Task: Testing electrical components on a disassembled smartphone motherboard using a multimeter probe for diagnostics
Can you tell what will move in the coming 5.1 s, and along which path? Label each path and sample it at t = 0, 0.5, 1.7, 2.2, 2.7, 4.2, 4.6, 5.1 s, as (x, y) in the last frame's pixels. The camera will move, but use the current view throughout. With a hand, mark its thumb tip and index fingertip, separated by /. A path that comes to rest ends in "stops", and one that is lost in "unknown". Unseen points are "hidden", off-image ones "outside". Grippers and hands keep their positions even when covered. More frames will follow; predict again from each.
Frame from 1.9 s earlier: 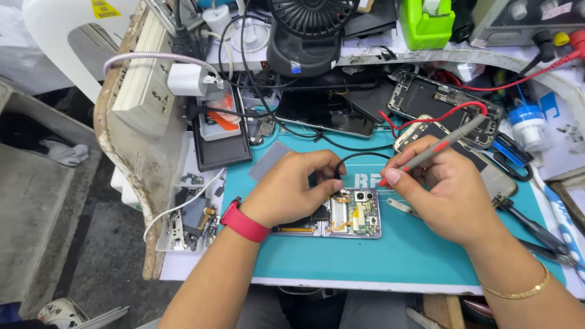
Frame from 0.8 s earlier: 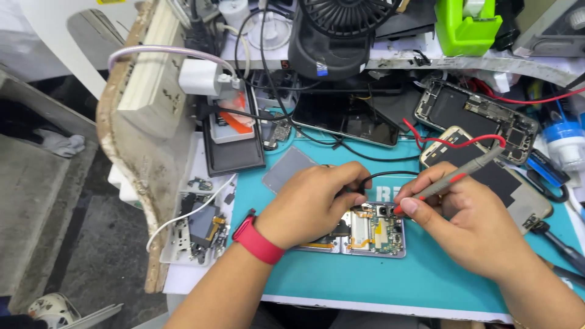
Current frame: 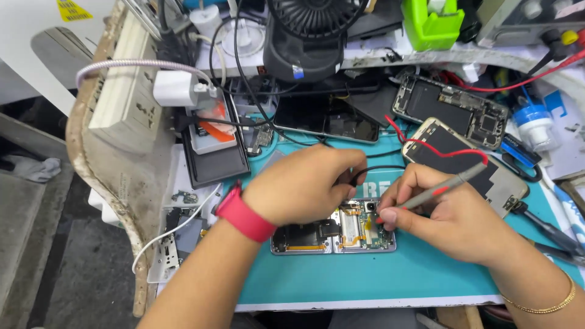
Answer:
gray and red multimeter probe: (431, 194) (428, 197) (426, 203) (433, 197) (428, 197) (423, 202) stops
left hand: (344, 189)/(354, 185) (348, 194)/(354, 184) (336, 193)/(346, 193) (365, 181)/(357, 185) (347, 183)/(348, 181) (343, 191)/(348, 191) stops
right hand: (387, 214)/(406, 208) (385, 216)/(385, 215) (384, 222)/(383, 219) (388, 221)/(391, 220) (384, 218)/(385, 217) (381, 219)/(381, 220) stops

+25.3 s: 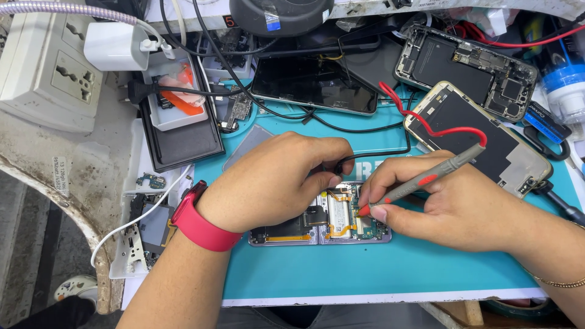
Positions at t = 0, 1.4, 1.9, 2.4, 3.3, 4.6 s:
gray and red multimeter probe: (421, 180) (422, 178) (422, 178) (422, 176) (433, 167) (430, 166)
left hand: (330, 178)/(338, 181) (330, 178)/(338, 181) (330, 177)/(338, 180) (330, 178)/(338, 181) (336, 177)/(347, 169) (343, 183)/(342, 182)
right hand: (372, 213)/(367, 212) (371, 210)/(368, 207) (373, 210)/(370, 207) (372, 208)/(369, 205) (377, 193)/(379, 194) (375, 187)/(373, 184)

